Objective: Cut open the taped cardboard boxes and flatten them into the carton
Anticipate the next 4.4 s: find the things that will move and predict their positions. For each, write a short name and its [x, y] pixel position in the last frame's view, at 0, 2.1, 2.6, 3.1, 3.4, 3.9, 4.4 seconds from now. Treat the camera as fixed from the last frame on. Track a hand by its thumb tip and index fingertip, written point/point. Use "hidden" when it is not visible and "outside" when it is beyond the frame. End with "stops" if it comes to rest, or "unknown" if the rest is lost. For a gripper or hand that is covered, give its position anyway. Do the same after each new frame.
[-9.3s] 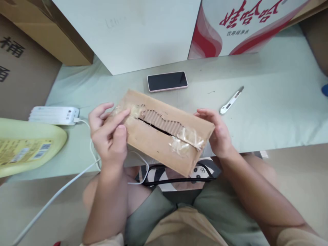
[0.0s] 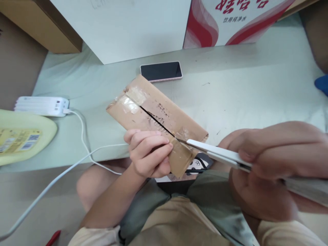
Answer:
small taped cardboard box: [158, 123] [158, 123] [158, 122] [158, 123] [157, 123] [152, 127] [157, 101]
white utility knife: [241, 161] hidden [264, 161] [223, 107] [217, 100] [232, 95] [232, 95]
left hand: [166, 157]/[171, 150] [166, 156]/[169, 148] [166, 157]/[169, 148] [164, 155]/[170, 148] [165, 155]/[171, 148] [136, 130]/[140, 126] [107, 125]/[127, 110]

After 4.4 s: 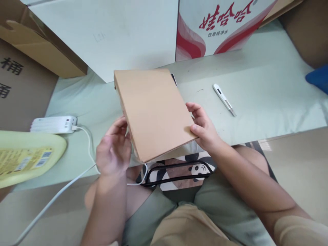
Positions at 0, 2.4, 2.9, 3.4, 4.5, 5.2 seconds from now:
small taped cardboard box: [155, 113] [165, 117] [170, 139] [143, 117] outside hidden
right hand: [189, 126]/[184, 106] [197, 111]/[191, 108] [205, 118]/[192, 116] [200, 106]/[201, 102] [311, 111]/outside [274, 44]/[280, 39]

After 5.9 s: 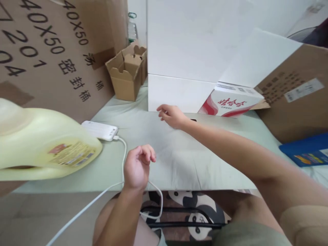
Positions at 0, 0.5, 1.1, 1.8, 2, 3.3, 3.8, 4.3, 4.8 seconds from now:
small taped cardboard box: [125, 77] [127, 80] [173, 145] [183, 153] [185, 157] [182, 123] [192, 135] [183, 151] [179, 148]
left hand: [142, 145]/[146, 162] [125, 141]/[133, 154] [144, 140]/[144, 131] [176, 141]/[177, 134] [175, 142]/[178, 141] [169, 140]/[170, 142] [185, 148]/[186, 149] [186, 159]/[178, 138] [183, 152]/[179, 143]
right hand: [160, 113]/[156, 112] [125, 93]/[125, 91] [204, 150]/[206, 150] [216, 162]/[209, 153] [224, 171]/[211, 151] [229, 166]/[215, 149] [227, 170]/[222, 158] [220, 177]/[220, 177] [215, 175]/[210, 172]

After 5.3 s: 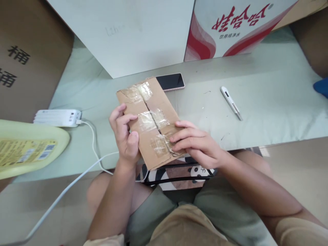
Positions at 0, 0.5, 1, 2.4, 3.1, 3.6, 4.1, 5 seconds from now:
small taped cardboard box: [151, 123] [155, 123] [156, 123] [161, 123] [163, 123] [167, 122] [200, 147] [201, 147]
white utility knife: [231, 103] [228, 98] [207, 95] [199, 149] [225, 179] [243, 195] [242, 134] [226, 138]
left hand: [136, 131]/[136, 120] [136, 132]/[137, 120] [136, 134]/[138, 119] [148, 138]/[150, 120] [148, 139]/[150, 120] [148, 138]/[150, 119] [178, 158]/[182, 138] [180, 158]/[183, 138]
right hand: [187, 150]/[171, 156] [222, 108]/[227, 96] [205, 103]/[207, 88] [180, 136]/[175, 139] [201, 159]/[196, 167] [213, 172]/[208, 185] [216, 123]/[212, 122] [207, 128]/[204, 130]

